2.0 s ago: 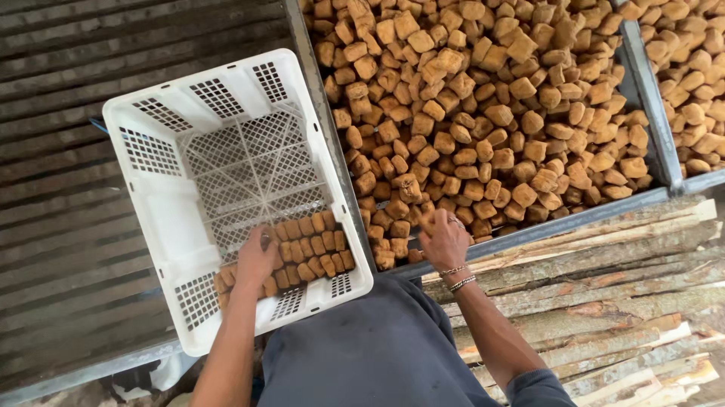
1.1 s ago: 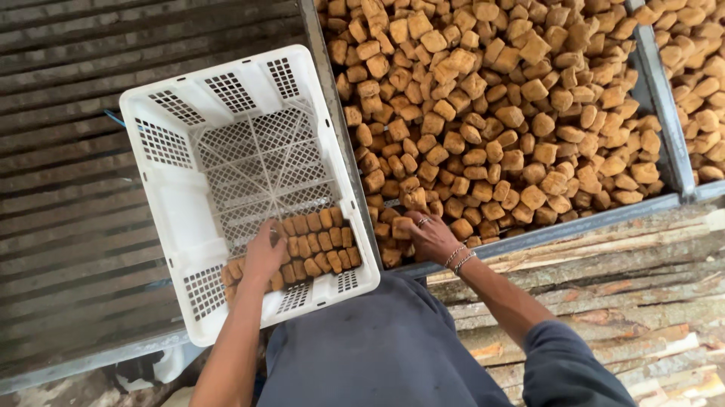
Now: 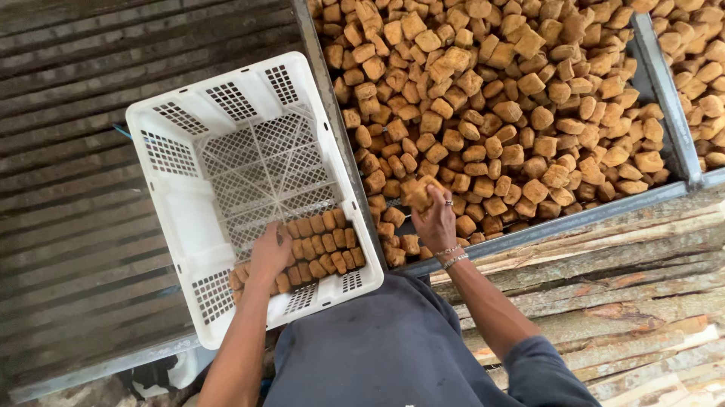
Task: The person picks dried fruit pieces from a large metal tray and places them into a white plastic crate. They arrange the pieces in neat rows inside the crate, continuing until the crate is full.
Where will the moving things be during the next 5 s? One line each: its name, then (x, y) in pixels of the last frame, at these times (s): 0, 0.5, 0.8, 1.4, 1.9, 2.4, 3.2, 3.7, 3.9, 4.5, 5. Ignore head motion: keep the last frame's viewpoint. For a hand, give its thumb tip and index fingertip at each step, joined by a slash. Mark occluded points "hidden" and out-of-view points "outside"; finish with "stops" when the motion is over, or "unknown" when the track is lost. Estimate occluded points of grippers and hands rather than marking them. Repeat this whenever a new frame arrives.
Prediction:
bunch of golden-brown pieces: (421, 193) (387, 209) (408, 197) (241, 233) (251, 238) (242, 252) stops
bunch of golden-brown pieces: hidden hidden hidden hidden hidden (413, 175) (434, 173) (424, 186) (403, 208) (412, 202) (423, 183)
left hand: (286, 233)/(277, 221) (287, 234)/(275, 220) (279, 232)/(270, 217) (216, 213)/(216, 208) (236, 217)/(240, 232) (253, 248)/(242, 244) (278, 241)/(270, 225) (283, 237)/(274, 222) (305, 232)/(298, 217) (317, 245)/(310, 233) (310, 246)/(305, 235)
right hand: (410, 204)/(428, 184) (402, 229)/(387, 208) (398, 220)/(414, 182) (255, 241)/(238, 239) (262, 241)/(258, 243) (405, 180)/(404, 169) (430, 181)/(436, 172) (418, 200)/(429, 183) (391, 219)/(409, 202) (417, 213)/(421, 200) (406, 196)/(439, 177)

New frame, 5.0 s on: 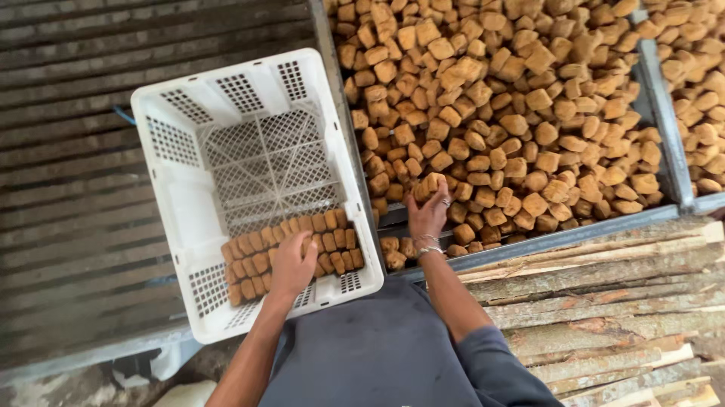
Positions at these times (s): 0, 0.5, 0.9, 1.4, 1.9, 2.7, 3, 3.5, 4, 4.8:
bunch of golden-brown pieces: (428, 187) (435, 179) (299, 201) (308, 214) (312, 212) (318, 208) stops
bunch of golden-brown pieces: hidden hidden hidden hidden hidden (438, 191) (432, 178) (436, 152) (408, 129) (429, 149)
left hand: (313, 244)/(308, 233) (311, 215)/(309, 205) (275, 199)/(277, 190) (287, 207)/(290, 203) (297, 216)/(295, 214) (298, 210)/(290, 196) stops
right hand: (411, 198)/(445, 181) (408, 187)/(453, 164) (305, 205)/(290, 199) (308, 216)/(318, 210) (293, 201)/(293, 186) (429, 202)/(441, 195) (427, 186)/(432, 177) (436, 157)/(438, 143) (400, 138)/(410, 119) (412, 158)/(442, 136)

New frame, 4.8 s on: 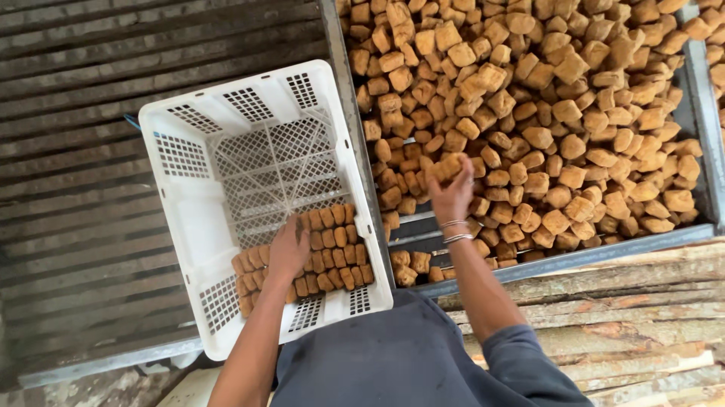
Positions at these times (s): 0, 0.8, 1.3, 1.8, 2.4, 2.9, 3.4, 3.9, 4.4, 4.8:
bunch of golden-brown pieces: (446, 168) (444, 192) (459, 222) (358, 236) (189, 198) (212, 178) (203, 229) (234, 235) (251, 234) (270, 233)
left hand: (306, 232)/(294, 214) (305, 235)/(293, 216) (305, 220)/(293, 205) (346, 217)/(355, 208) (233, 203)/(268, 203) (292, 225)/(279, 224) (311, 246)/(305, 235) (247, 220)/(253, 228) (268, 215)/(263, 231) (258, 212)/(253, 206)
right hand: (427, 176)/(460, 156) (423, 189)/(461, 171) (438, 224)/(479, 192) (373, 245)/(413, 209) (267, 216)/(255, 167) (274, 198)/(266, 152) (243, 235)/(257, 231) (283, 232)/(275, 230) (340, 210)/(327, 191) (509, 171)/(520, 170)

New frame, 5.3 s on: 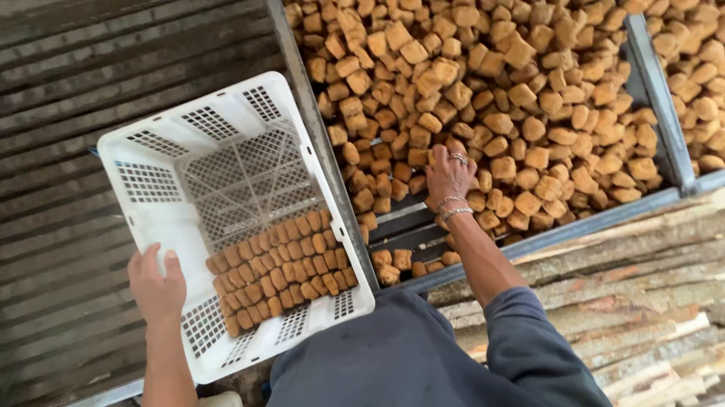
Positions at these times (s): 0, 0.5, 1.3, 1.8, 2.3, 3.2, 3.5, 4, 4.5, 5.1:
bunch of golden-brown pieces: (437, 155) (433, 152) (410, 161) (416, 148) (390, 162) (391, 178) (398, 153) (287, 204) (287, 203) (299, 200)
left hand: (172, 257)/(157, 247) (172, 257)/(159, 249) (170, 257)/(160, 249) (169, 259)/(158, 251) (167, 258)/(156, 250) (169, 255)/(156, 247) (156, 255)/(139, 247) (268, 189)/(269, 200) (270, 204)/(270, 203) (267, 219)/(265, 208)
right hand: (430, 166)/(438, 151) (413, 162)/(430, 144) (405, 168)/(415, 148) (404, 167)/(415, 144) (396, 184)/(389, 156) (390, 200)/(390, 168) (379, 182)/(399, 125) (297, 210)/(284, 207) (288, 208)/(288, 204) (454, 144)/(461, 128)

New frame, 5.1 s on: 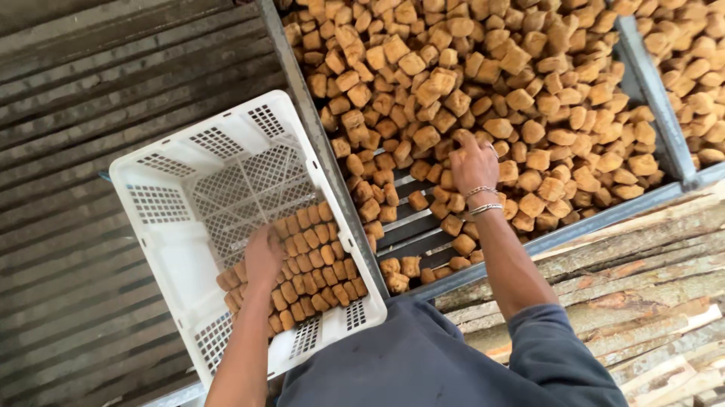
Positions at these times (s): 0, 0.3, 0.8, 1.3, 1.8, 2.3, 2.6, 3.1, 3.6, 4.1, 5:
bunch of golden-brown pieces: (461, 139) (472, 142) (473, 151) (434, 178) (463, 169) (456, 185) (434, 193) (443, 207) (434, 211) (411, 158) (183, 233)
left hand: (273, 238)/(271, 227) (275, 240)/(271, 227) (276, 242)/(269, 225) (277, 241)/(269, 225) (277, 242)/(269, 225) (279, 242)/(269, 226) (281, 241)/(267, 224) (280, 240)/(267, 223) (277, 238)/(263, 222) (274, 240)/(264, 222) (201, 229)/(200, 223)
right hand: (453, 156)/(458, 140) (467, 152)/(477, 147) (461, 160)/(476, 149) (428, 187)/(432, 169) (449, 178)/(466, 160) (446, 193)/(457, 181) (426, 209)/(433, 185) (426, 216)/(441, 195) (418, 216)/(436, 195) (399, 177)/(421, 149) (249, 242)/(214, 238)

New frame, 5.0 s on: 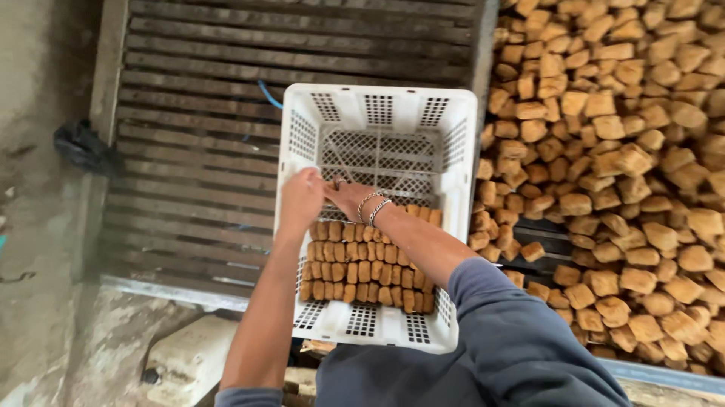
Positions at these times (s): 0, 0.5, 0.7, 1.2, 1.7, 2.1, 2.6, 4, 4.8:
bunch of golden-brown pieces: (326, 190) (334, 202) (340, 209) (352, 230) stops
bunch of golden-brown pieces: hidden hidden hidden (596, 281) (561, 294) (546, 290) (589, 286) (620, 277) (368, 170)
left hand: (316, 178)/(314, 170) (326, 183)/(323, 194) (332, 202)/(326, 204) (349, 211)/(343, 200) (308, 235)/(307, 223) (290, 224)/(287, 213) (291, 224)/(288, 214) (295, 217)/(292, 212) (350, 158)/(353, 155)
right hand: (344, 207)/(316, 187) (338, 213)/(341, 213) (333, 214)/(341, 210) (582, 287)/(588, 274) (550, 297)/(567, 295) (533, 295)/(557, 290) (557, 276)/(588, 281) (597, 285)/(636, 272) (398, 187)/(372, 179)

